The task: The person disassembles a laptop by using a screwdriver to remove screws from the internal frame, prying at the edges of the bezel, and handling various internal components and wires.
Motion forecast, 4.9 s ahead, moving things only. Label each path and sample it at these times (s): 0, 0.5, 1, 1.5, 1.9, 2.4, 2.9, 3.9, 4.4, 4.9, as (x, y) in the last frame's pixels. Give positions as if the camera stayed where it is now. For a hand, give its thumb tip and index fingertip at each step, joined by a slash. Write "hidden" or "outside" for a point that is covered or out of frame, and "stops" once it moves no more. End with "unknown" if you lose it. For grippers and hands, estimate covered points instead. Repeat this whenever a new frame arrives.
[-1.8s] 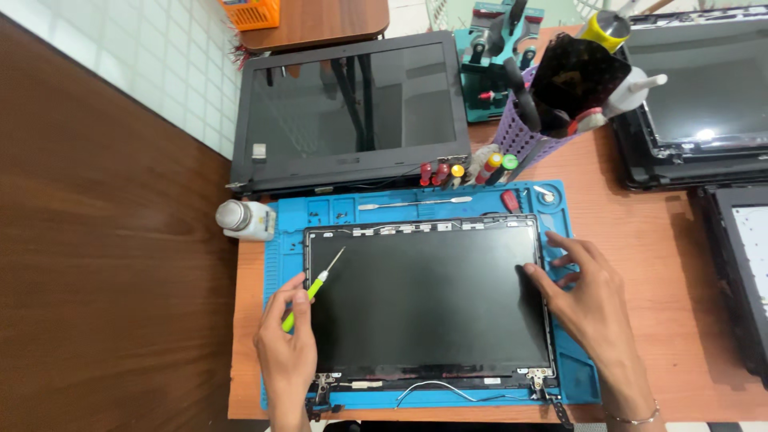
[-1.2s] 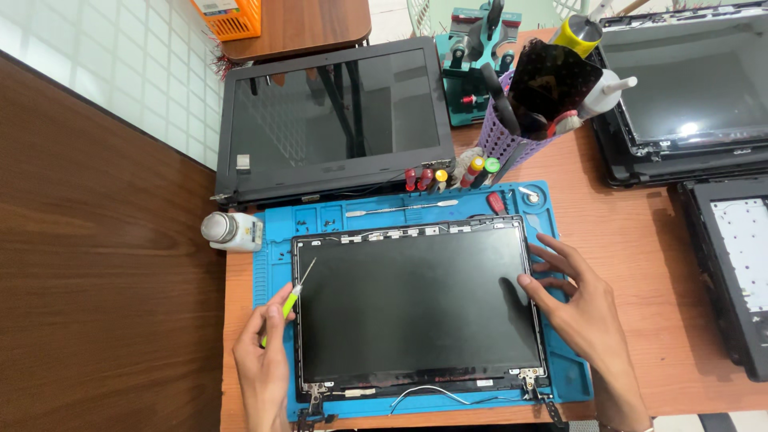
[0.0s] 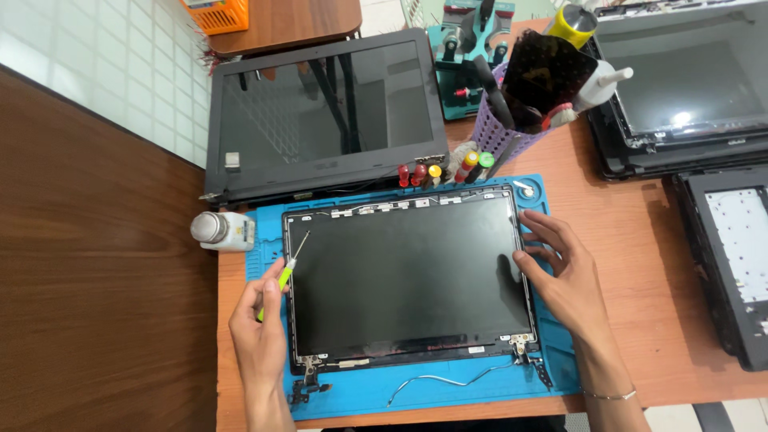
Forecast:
green-handled screwdriver: (283, 277) (359, 301) (468, 344) (506, 342) (518, 338) hidden hidden hidden hidden hidden
left hand: (271, 281)/(288, 277) (350, 303)/(347, 305) (471, 348)/(456, 341) (513, 346)/(490, 349) (519, 345)/(496, 348) (541, 353)/(524, 332) (519, 353)/(535, 331) (520, 351)/(527, 334) (520, 354)/(528, 336) (514, 350)/(522, 335)
right hand: (516, 255)/(526, 213) (528, 282)/(530, 244) (533, 342)/(525, 327) (534, 341)/(532, 333) (534, 341)/(532, 331) stops

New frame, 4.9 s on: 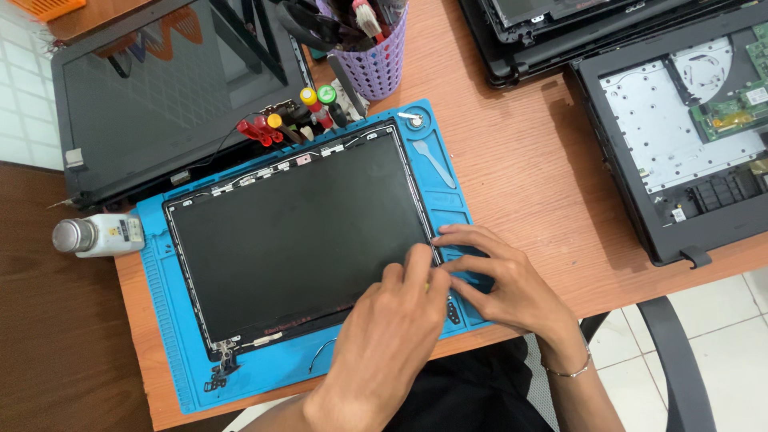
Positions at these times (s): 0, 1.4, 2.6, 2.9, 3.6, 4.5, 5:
left hand: (414, 303)/(417, 286) (424, 303)/(418, 291) (423, 297)/(404, 295) (408, 307)/(407, 296) (422, 311)/(425, 292) (403, 308)/(407, 300) (410, 310)/(412, 297)
right hand: (450, 286)/(443, 274) (452, 287)/(443, 274) (450, 288)/(444, 277) (450, 287)/(443, 276) (456, 290)/(446, 280) (470, 288)/(451, 283) (473, 286)/(456, 282)

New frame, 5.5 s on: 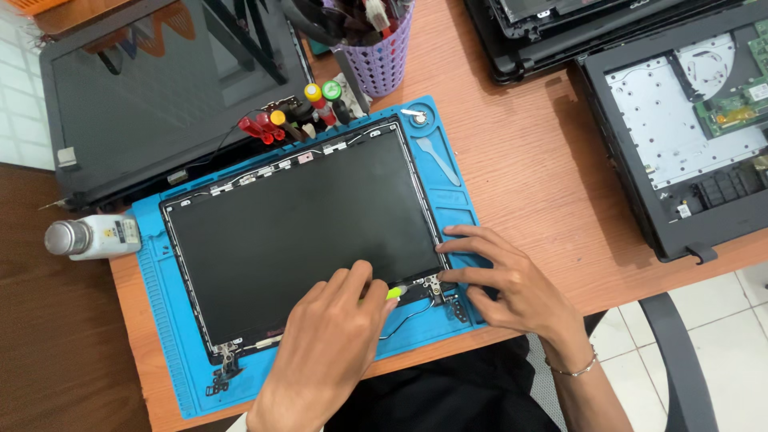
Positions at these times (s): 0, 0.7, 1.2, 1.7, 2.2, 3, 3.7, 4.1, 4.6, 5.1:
green-handled screwdriver: (394, 293) (401, 291) (397, 291) (395, 293) (394, 294) (320, 303) (201, 309) (195, 310) (195, 314) (200, 328)
bezel-less laptop display assembly with hinges: (301, 235) (301, 235) (301, 235) (301, 235) (301, 235) (310, 250) (331, 256) (331, 253) (339, 252) (350, 270)
left hand: (392, 304)/(370, 305) (395, 302)/(379, 306) (392, 302)/(374, 307) (392, 304)/(373, 310) (389, 305)/(371, 311) (311, 315)/(303, 312) (196, 319)/(203, 316) (187, 319)/(206, 316) (189, 321)/(206, 315) (196, 334)/(209, 333)
right hand: (475, 291)/(445, 280) (479, 288)/(455, 283) (480, 288)/(452, 285) (480, 287)/(449, 283) (490, 289)/(443, 289) (415, 284)/(394, 249) (381, 225)/(383, 175) (385, 229)/(398, 169) (404, 227)/(418, 166) (423, 238)/(436, 190)

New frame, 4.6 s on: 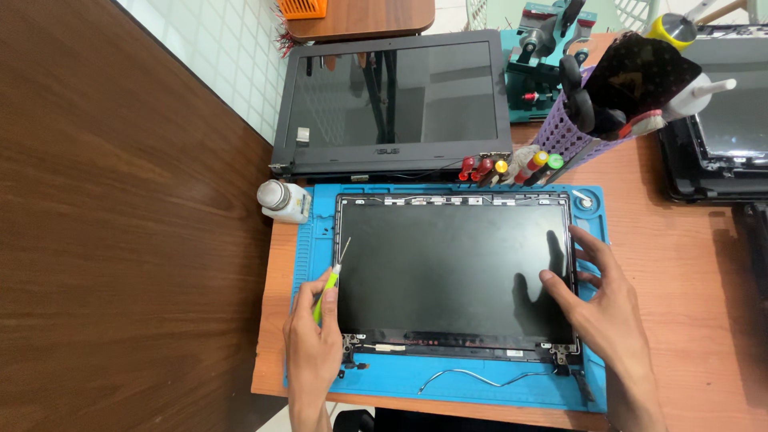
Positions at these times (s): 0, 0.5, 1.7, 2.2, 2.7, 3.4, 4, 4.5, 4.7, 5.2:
green-handled screwdriver: (330, 282) (324, 296) (313, 229) (314, 205) (313, 217) (342, 267) (385, 288) (424, 304) (436, 306) (449, 309)
bezel-less laptop display assembly with hinges: (456, 275) (456, 293) (452, 301) stops
tiny black screw: hidden hidden hidden (345, 187) (350, 195) (387, 243) (432, 261) (475, 282) (486, 285) (498, 292)
left hand: (330, 286)/(333, 287) (324, 300)/(325, 303) (316, 228)/(310, 225) (317, 205)/(310, 204) (312, 219)/(305, 217) (335, 271)/(327, 269) (376, 293)/(371, 288) (414, 306)/(405, 303) (427, 307)/(418, 306) (440, 310)/(431, 307)
right hand: (545, 275)/(571, 228) (559, 292)/(579, 253) (398, 234)/(394, 200) (377, 214)/(370, 188) (366, 216)/(366, 191) (388, 248)/(391, 240) (434, 269)/(439, 261) (475, 295)/(483, 283) (486, 298)/(491, 286) (495, 303)/(499, 291)

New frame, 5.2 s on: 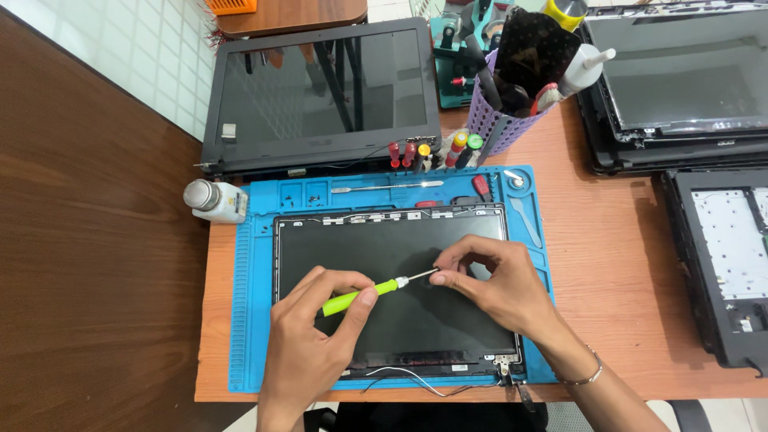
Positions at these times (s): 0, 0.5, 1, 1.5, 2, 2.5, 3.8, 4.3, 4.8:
green-handled screwdriver: (380, 289) (381, 295) (379, 295) (336, 283) (288, 279) (282, 279) (281, 241) (407, 298) (494, 329)
bezel-less laptop display assembly with hinges: (392, 292) (392, 292) (392, 292) (392, 292) (397, 291) (395, 293) (399, 253) (395, 244) (395, 244)
tiny black screw: (438, 270) (437, 277) (435, 279) (389, 252) (320, 244) (309, 243) (306, 204) (454, 297) hidden
left hand: (371, 291)/(363, 289) (377, 303)/(371, 290) (374, 304)/(368, 293) (334, 291)/(331, 276) (267, 280)/(281, 290) (263, 284)/(271, 268) (264, 240)/(280, 228) (391, 299)/(382, 297) (496, 340)/(477, 335)
right hand: (434, 281)/(439, 269) (434, 285)/(442, 270) (429, 291)/(436, 274) (453, 274)/(463, 249) (509, 264)/(523, 240) (511, 276)/(524, 242) (516, 252)/(522, 215) (524, 306)/(515, 287) (526, 342)/(510, 321)

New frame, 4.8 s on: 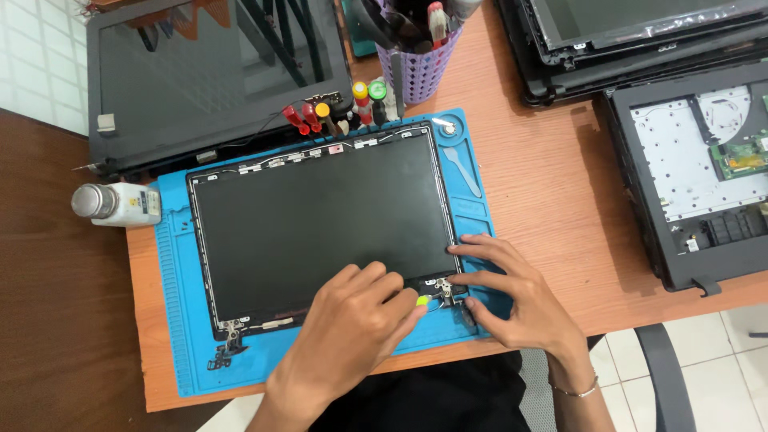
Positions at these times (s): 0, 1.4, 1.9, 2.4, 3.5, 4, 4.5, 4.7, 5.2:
left hand: (424, 311)/(404, 309) (423, 317)/(435, 301) (430, 307)/(431, 299) (423, 314)/(441, 295) (422, 325)/(435, 298) (436, 311)/(433, 294) (440, 313)/(433, 290) (446, 317)/(440, 303) (436, 314)/(437, 297)

